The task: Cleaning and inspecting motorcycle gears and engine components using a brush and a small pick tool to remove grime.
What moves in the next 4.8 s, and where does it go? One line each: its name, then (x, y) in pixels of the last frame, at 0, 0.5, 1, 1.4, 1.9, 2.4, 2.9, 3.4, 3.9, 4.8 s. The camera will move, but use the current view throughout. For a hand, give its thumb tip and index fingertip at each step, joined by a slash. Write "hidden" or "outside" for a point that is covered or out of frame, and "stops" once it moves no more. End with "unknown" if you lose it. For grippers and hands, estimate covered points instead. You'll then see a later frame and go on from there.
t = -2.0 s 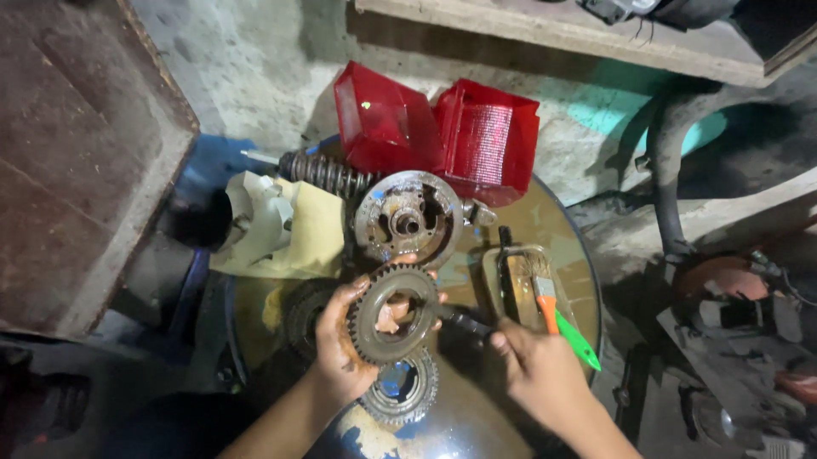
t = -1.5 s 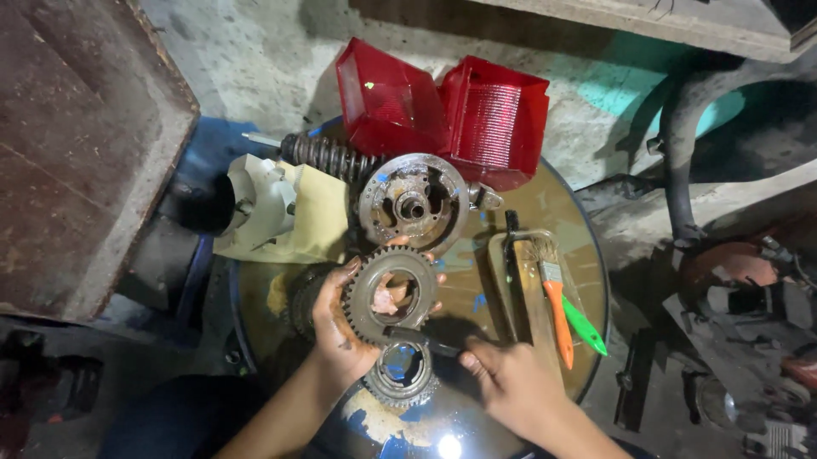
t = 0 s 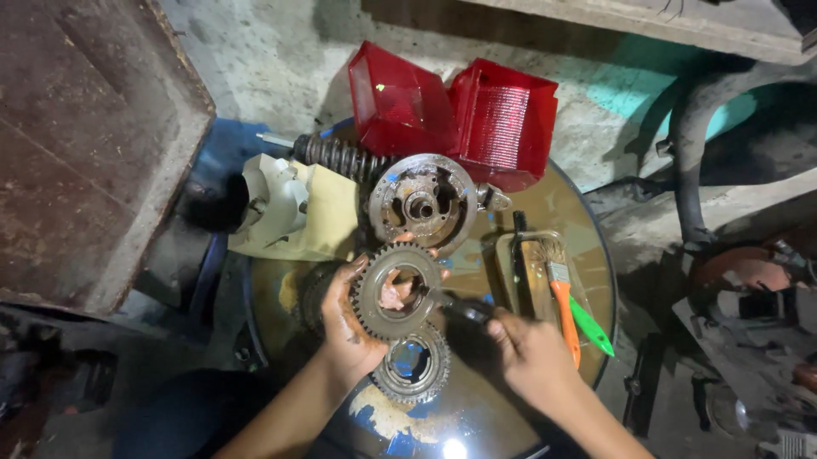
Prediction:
toothed steel ring gear: (397, 292) (397, 289) (396, 291) (400, 293) (401, 295) (402, 298) (411, 302) (412, 301) (399, 294) (379, 292)
small black scrub brush: (475, 314) (448, 348) (475, 310) (456, 337) (466, 315) (465, 329) (482, 306) (467, 305) (529, 281) (525, 320)
left hand: (359, 261)/(413, 239) (359, 259)/(409, 235) (358, 260)/(405, 237) (365, 262)/(413, 241) (369, 267)/(417, 243) (370, 268)/(417, 246) (393, 273)/(433, 253) (397, 273)/(432, 251) (365, 264)/(421, 244) (341, 261)/(394, 236)
right hand: (493, 327)/(494, 332) (462, 359)/(470, 372) (491, 329)/(493, 345) (474, 359)/(462, 362) (485, 333)/(490, 347) (479, 338)/(479, 328) (490, 307)/(501, 304) (472, 311)/(478, 305) (549, 288)/(562, 286) (582, 320)/(587, 309)

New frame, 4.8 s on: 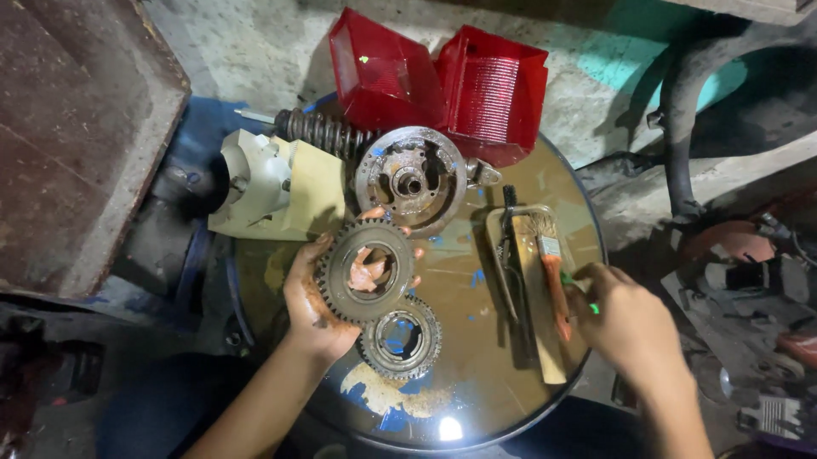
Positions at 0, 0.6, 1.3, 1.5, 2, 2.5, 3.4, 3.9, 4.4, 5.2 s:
toothed steel ring gear: (366, 270) (372, 274) (370, 273) (371, 271) (361, 268) (368, 267) (411, 266) (409, 256) (402, 258) (402, 252)
orange-handled paintbrush: (553, 272) (556, 271) (590, 236) (585, 195) (608, 237) (623, 259) (480, 278) (446, 323) (463, 324) (450, 328)
left hand: (325, 240)/(381, 213) (329, 243)/(387, 218) (331, 240)/(384, 216) (332, 238)/(387, 215) (317, 238)/(372, 211) (327, 235)/(380, 212) (394, 226)/(410, 221) (394, 218)/(404, 213) (373, 219)/(383, 216) (364, 217)/(368, 203)
right hand: (574, 296)/(578, 285) (558, 306)/(573, 301) (627, 261)/(630, 244) (609, 179)/(612, 180) (637, 216)/(644, 212) (639, 255)/(641, 256) (488, 284)/(491, 285) (458, 336)/(452, 326) (493, 342)/(480, 330) (473, 351)/(456, 331)

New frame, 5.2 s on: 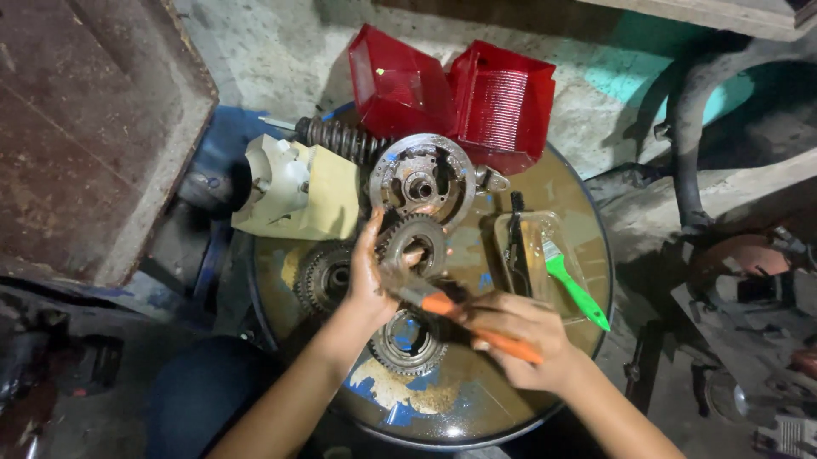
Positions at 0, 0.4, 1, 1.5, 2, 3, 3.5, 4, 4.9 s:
toothed steel ring gear: (412, 254) (403, 251) (401, 258) (402, 260) (399, 258) (399, 263) (398, 263) (389, 266) (385, 267)
orange-handled paintbrush: (457, 314) (479, 299) (496, 292) (485, 300) (480, 306) (481, 314) (469, 331) (602, 259) (605, 283)
left hand: (377, 218)/(380, 207) (368, 212)/(420, 204) (385, 229)/(418, 205) (382, 228)/(420, 214) (375, 226)/(417, 207) (375, 233)/(416, 212) (373, 233)/(412, 212) (365, 234)/(402, 216) (357, 234)/(396, 215)
right hand: (479, 343)/(463, 325) (508, 316)/(497, 297) (506, 299)/(499, 293) (504, 321)/(494, 309) (507, 336)/(492, 311) (503, 343)/(494, 323) (503, 364)/(483, 343) (615, 246)/(627, 264) (611, 268)/(614, 280)

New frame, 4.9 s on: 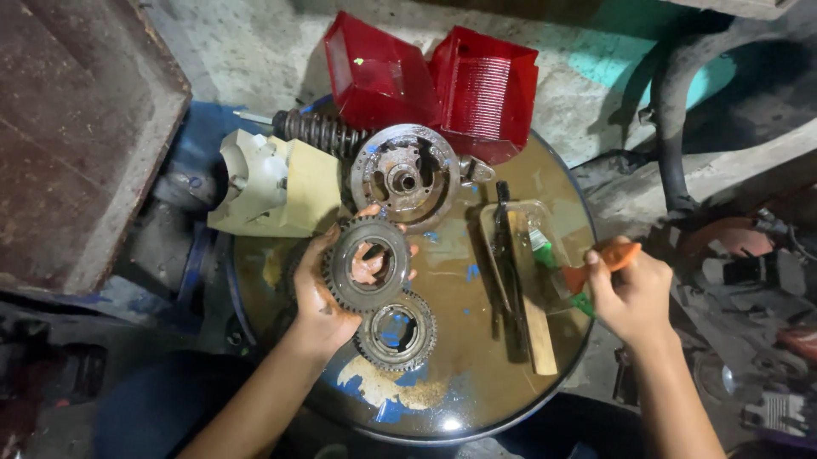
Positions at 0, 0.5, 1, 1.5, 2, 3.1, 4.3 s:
toothed steel ring gear: (366, 263) (366, 264) (388, 265) (381, 260) (394, 272) (389, 266) (389, 264)
orange-handled paintbrush: (590, 270) (597, 250) (489, 281) (463, 323) (499, 271) (501, 268) (501, 264)
left hand: (334, 230)/(376, 209) (334, 231)/(376, 211) (360, 233)/(403, 210) (351, 230)/(393, 207) (379, 238)/(403, 215) (365, 237)/(405, 214) (371, 236)/(398, 211)
right hand: (595, 255)/(599, 267) (611, 248)/(609, 245) (516, 307)/(506, 287) (495, 352)/(480, 330) (520, 292)/(514, 280) (526, 284)/(513, 274) (521, 281)/(511, 268)

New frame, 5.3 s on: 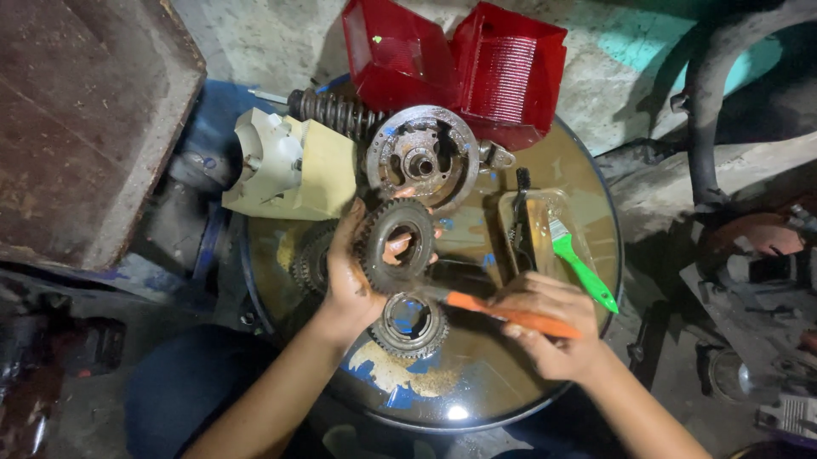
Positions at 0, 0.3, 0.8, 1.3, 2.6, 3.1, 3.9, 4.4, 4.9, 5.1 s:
toothed steel ring gear: (396, 246) (392, 243) (389, 246) (401, 254) (411, 264) (411, 262) (491, 230) (524, 232) (519, 240) (514, 240)
orange-handled paintbrush: (485, 306) (569, 251) (600, 249) (596, 234) (567, 199) stops
left hand: (357, 204)/(413, 191) (348, 201)/(407, 189) (347, 204)/(402, 190) (366, 214)/(418, 200) (375, 210)/(419, 193) (363, 203)/(426, 197) (412, 207)/(432, 220) (378, 123)/(454, 158) (426, 181)/(466, 195) (438, 210)/(437, 207)
right hand: (508, 329)/(491, 312) (582, 249)/(575, 253) (599, 236)/(611, 257) (586, 226)/(595, 225) (426, 308)/(421, 281) (419, 317)/(420, 283) (515, 230)/(528, 227) (550, 230)/(562, 236) (543, 243)/(553, 244) (536, 243)/(548, 246)

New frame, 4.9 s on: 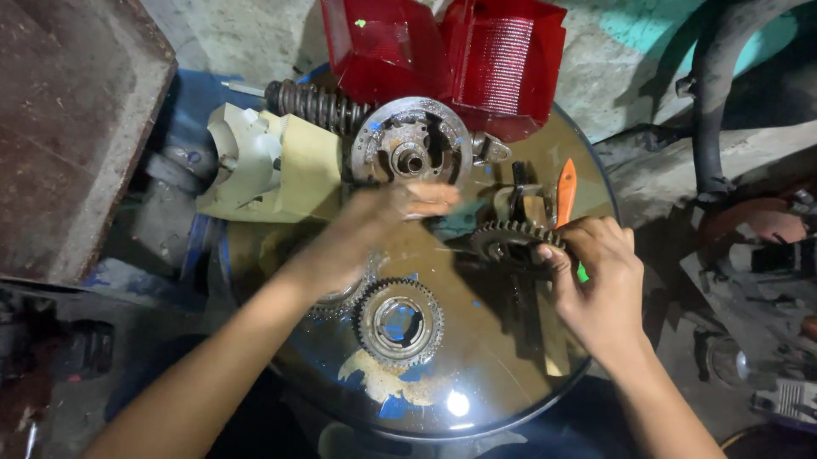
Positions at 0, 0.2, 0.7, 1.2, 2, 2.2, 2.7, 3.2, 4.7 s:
toothed steel ring gear: (517, 244) (512, 244) (503, 248) (504, 251) (498, 257) (494, 257) (467, 262) (458, 274) (423, 243)
orange-handled paintbrush: (564, 208) (564, 208) (564, 208) (564, 208) (564, 208) (564, 208) (564, 208) (564, 208) (628, 213)
left hand: (412, 191)/(459, 200) (428, 215)/(428, 210) (412, 236)/(417, 213) (396, 232)/(397, 236) (447, 266)/(454, 244) (443, 229)/(473, 239) (427, 211)/(479, 237) (429, 207)/(485, 231) (383, 198)/(452, 208)
right hand: (542, 247)/(553, 247) (535, 248)/(548, 250) (524, 252)/(541, 251) (521, 255)/(537, 252) (533, 238)/(536, 243) (534, 233)/(533, 255) (503, 234)/(505, 251) (477, 244)/(481, 236) (648, 192)/(670, 212)

